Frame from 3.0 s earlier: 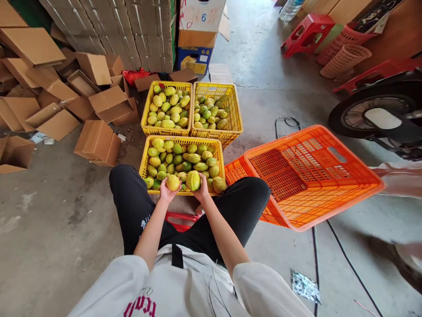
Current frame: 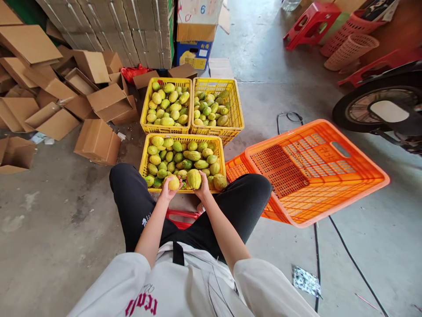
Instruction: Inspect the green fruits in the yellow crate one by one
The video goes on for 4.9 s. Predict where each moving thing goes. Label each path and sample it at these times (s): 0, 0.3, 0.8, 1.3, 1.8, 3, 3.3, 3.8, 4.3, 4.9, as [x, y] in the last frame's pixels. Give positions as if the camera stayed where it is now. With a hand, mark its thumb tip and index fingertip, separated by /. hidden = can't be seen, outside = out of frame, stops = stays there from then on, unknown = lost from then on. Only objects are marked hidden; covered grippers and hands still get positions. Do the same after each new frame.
left hand: [173, 176]/[174, 175] [176, 178]/[176, 177] [171, 173]/[175, 173] [174, 179]/[176, 177] [170, 175]/[175, 174] [163, 176]/[169, 173] [165, 174]/[170, 173] [169, 175]/[173, 175] [172, 174]/[175, 175] [174, 176]/[176, 177]

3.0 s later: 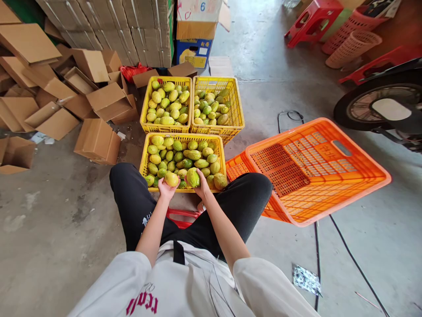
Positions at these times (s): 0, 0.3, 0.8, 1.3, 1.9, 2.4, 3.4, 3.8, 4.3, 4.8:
left hand: [163, 176]/[169, 172] [165, 173]/[170, 172] [169, 174]/[173, 174] [172, 173]/[175, 174] [174, 176]/[176, 176] [173, 174]/[175, 176] [167, 173]/[172, 171] stops

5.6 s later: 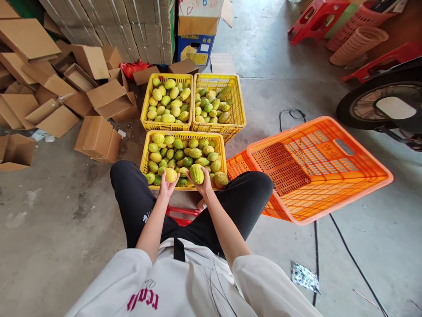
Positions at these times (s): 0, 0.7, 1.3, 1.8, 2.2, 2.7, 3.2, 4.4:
left hand: [164, 170]/[167, 168] [164, 170]/[171, 168] [169, 171]/[173, 170] [163, 170]/[170, 170] [167, 170]/[171, 170] [170, 173]/[174, 173] [167, 170]/[172, 169] [173, 173]/[175, 172]

